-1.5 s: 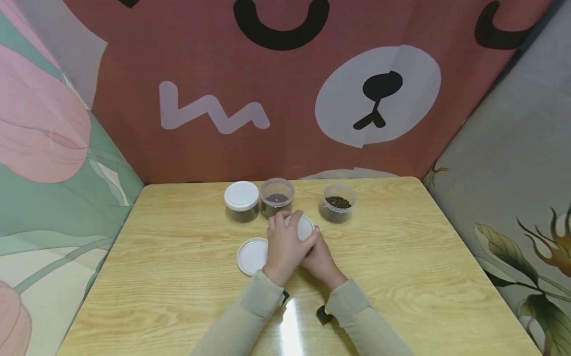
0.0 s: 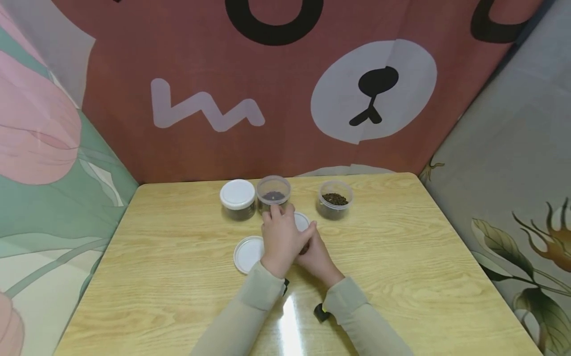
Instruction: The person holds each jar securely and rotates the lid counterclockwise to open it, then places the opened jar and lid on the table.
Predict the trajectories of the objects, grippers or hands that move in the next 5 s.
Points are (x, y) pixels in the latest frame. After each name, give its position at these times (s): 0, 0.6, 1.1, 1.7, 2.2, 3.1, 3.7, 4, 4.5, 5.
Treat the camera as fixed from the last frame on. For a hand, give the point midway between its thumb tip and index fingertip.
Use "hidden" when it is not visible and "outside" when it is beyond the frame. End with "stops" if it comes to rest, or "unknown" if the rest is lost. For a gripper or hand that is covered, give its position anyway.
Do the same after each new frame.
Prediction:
small white lid: (299, 223) (293, 222) (283, 223) (271, 225) (256, 227) (218, 236) (212, 241) (212, 243) (211, 247) (211, 250)
left hand: (306, 217) (300, 212) (286, 209) (271, 214) (257, 218) (218, 228) (214, 236) (214, 240) (216, 244) (214, 248)

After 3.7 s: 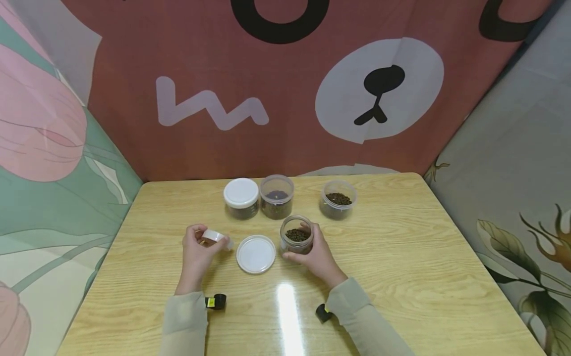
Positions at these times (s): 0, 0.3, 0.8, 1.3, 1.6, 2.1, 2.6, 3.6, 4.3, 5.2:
small white lid: (216, 239) (216, 242) (215, 245) (214, 249) (217, 253) (220, 252) (224, 252) hidden (222, 253) (222, 253)
left hand: (217, 234) (218, 238) (219, 242) (217, 247) (219, 250) (223, 251) (226, 252) (248, 231) (299, 235) (305, 234)

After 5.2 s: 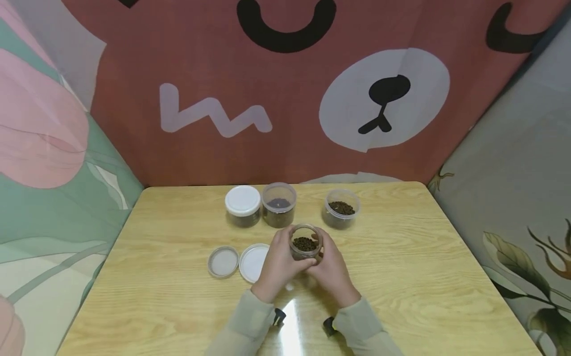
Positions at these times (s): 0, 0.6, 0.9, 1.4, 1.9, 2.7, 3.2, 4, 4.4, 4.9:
small glass jar of tea leaves: (304, 244) (307, 232) (308, 224) (307, 219) (307, 215) (310, 206) stops
left hand: (308, 244) (311, 231) (310, 225) (307, 220) (306, 216) (304, 208) (307, 209) (310, 215) (301, 215) (284, 210)
right hand: (308, 246) (311, 233) (314, 226) (315, 221) (313, 215) (316, 205) (316, 200) (318, 199) (322, 208) (305, 220)

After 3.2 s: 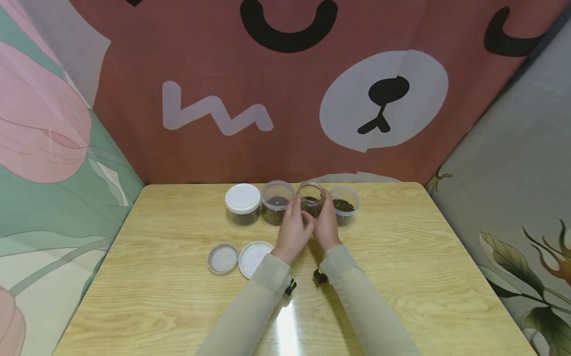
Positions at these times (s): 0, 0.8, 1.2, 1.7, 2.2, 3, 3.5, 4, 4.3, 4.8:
wide clear plastic jar of tea leaves: (277, 204) (277, 204) (277, 204) (277, 204) (278, 205) (282, 213) (285, 220) (289, 226) (293, 233) (295, 242)
translucent plastic lid: (278, 195) (278, 195) (278, 195) (278, 195) (279, 198) (282, 206) (285, 215) (289, 221) (293, 227) (295, 238)
left hand: (307, 207) (309, 214) (301, 213) (284, 209) (283, 213) (286, 225) (289, 233) (289, 241) (289, 245) (292, 255)
right hand: (315, 199) (317, 198) (321, 206) (304, 219) (295, 211) (296, 219) (298, 223) (298, 227) (297, 231) (297, 242)

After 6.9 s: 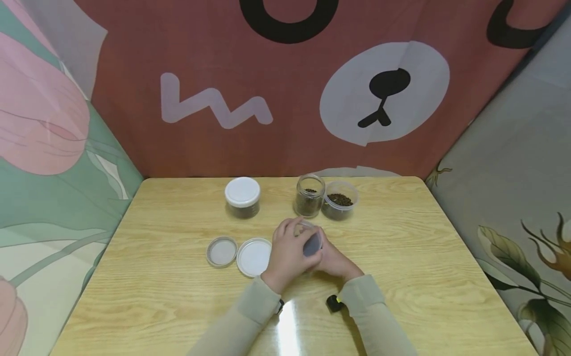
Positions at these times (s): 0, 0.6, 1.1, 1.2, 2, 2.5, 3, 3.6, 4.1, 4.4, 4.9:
left hand: (321, 241) (327, 252) (326, 243) (325, 242) (325, 251) (324, 243) (323, 238) (320, 232) (326, 251) (324, 250) (323, 243)

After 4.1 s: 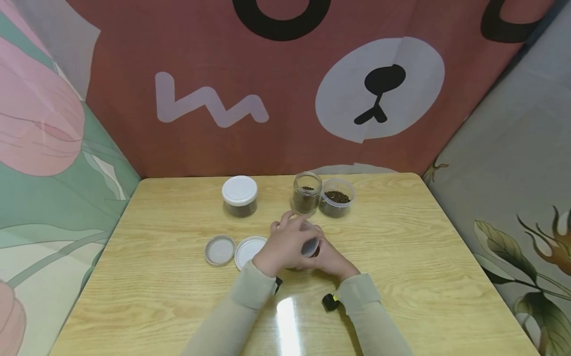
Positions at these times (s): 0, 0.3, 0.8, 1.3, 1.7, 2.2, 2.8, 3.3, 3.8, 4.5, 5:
translucent plastic lid: (303, 239) (304, 239) (304, 239) (304, 238) (302, 234) (292, 229) (270, 226) (247, 228) (212, 235) (181, 241) (179, 244)
left hand: (324, 248) (321, 247) (320, 241) (321, 238) (319, 230) (305, 222) (273, 212) (241, 210) (201, 216) (168, 228) (167, 232)

